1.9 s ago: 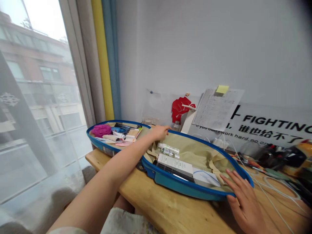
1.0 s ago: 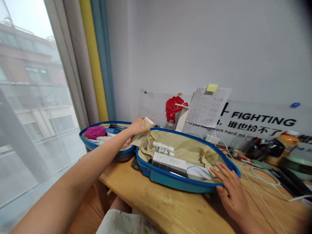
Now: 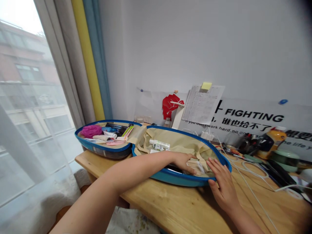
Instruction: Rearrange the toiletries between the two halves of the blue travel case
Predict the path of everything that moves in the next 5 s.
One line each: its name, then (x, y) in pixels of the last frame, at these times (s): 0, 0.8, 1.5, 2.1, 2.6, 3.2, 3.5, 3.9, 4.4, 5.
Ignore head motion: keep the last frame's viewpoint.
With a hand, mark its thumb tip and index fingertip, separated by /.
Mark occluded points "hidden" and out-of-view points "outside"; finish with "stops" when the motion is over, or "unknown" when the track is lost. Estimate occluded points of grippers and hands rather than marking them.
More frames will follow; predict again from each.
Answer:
small white and orange box: (121, 138) (121, 138) (123, 138) (160, 132) (162, 140) stops
slim green and pink packet: (127, 132) (127, 132) (127, 132) (127, 132) hidden hidden hidden (129, 130) (129, 129) (143, 119)

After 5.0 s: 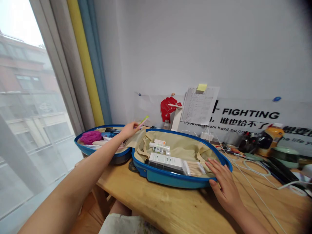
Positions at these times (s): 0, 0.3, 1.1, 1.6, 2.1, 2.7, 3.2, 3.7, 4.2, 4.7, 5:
slim green and pink packet: (142, 123) (168, 154) (169, 157) stops
slim pink and green packet: hidden hidden hidden hidden hidden (129, 136) (128, 138) (133, 127) (169, 160) stops
left hand: (140, 130)/(139, 129) (159, 154)/(159, 150) (159, 158)/(159, 155) (160, 158)/(161, 154) (131, 134)/(129, 131) (125, 141)/(124, 139) (126, 141)/(124, 138) (130, 132)/(131, 129) (161, 160)/(166, 154) (160, 161)/(165, 154) (159, 161)/(163, 158)

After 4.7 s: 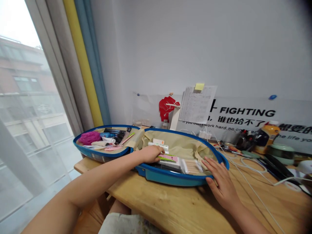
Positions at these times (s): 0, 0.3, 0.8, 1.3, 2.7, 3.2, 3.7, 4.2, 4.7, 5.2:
slim lime green packet: (128, 138) (128, 138) (128, 138) (128, 138) (138, 129) (160, 143) (166, 151) (169, 157) stops
left hand: (159, 160)/(163, 154) (158, 160)/(161, 157) (158, 161)/(164, 153) (159, 159)/(164, 154) (132, 132)/(131, 131) (153, 146)/(154, 142) (157, 152)/(158, 150) (160, 162)/(161, 157) (158, 161)/(160, 156) (158, 160)/(160, 158)

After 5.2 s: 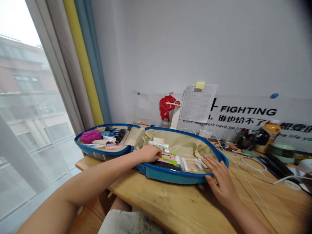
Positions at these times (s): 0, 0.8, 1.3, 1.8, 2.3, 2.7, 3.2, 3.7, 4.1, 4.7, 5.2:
round pink puff: (113, 146) (113, 146) (115, 146) (141, 132) (165, 158) (167, 158) (162, 160) stops
small blue bottle: (108, 133) (108, 133) (108, 133) (108, 133) (108, 133) (108, 133) (108, 133) (109, 133) (110, 133) (124, 119) (185, 147)
left hand: (158, 158)/(160, 157) (125, 134)/(129, 133) (113, 149)/(115, 146) (137, 135)/(139, 131) (166, 151)/(165, 146) (166, 167)/(168, 150) (159, 169)/(167, 153) (115, 127)/(118, 124) (109, 136)/(110, 132) (120, 124)/(121, 119) (179, 150)/(179, 146)

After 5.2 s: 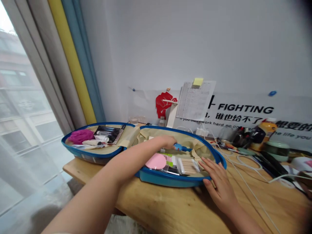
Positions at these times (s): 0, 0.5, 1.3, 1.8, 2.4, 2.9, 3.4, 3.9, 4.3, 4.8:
small blue bottle: (182, 148) (187, 154) stops
beige cosmetic tube: (91, 142) (91, 142) (91, 142) (90, 142) (99, 121) (151, 147) (150, 152) (148, 151) stops
left hand: (175, 149)/(175, 146) (183, 155)/(182, 150) (139, 124)/(141, 125) (90, 144)/(93, 143) (103, 125)/(102, 125) (148, 146)/(150, 144) (149, 147)/(147, 149) (122, 127)/(123, 127) (99, 143)/(99, 140) (97, 142)/(98, 141)

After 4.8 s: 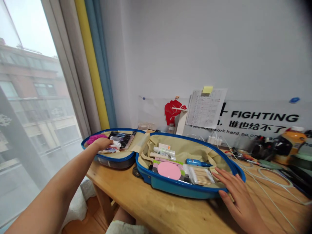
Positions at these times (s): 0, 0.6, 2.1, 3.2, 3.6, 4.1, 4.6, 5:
toothpaste tube: (110, 149) (150, 125) (197, 158) (192, 157) stops
small white bottle: (117, 144) (117, 144) (117, 144) (116, 146) (127, 128) (167, 152) stops
left hand: (111, 147)/(111, 145) (145, 125)/(146, 124) (196, 155)/(194, 152) (116, 148)/(115, 147) (128, 131)/(128, 129) (161, 151)/(164, 149) (159, 150)/(163, 150) (158, 136)/(160, 135)

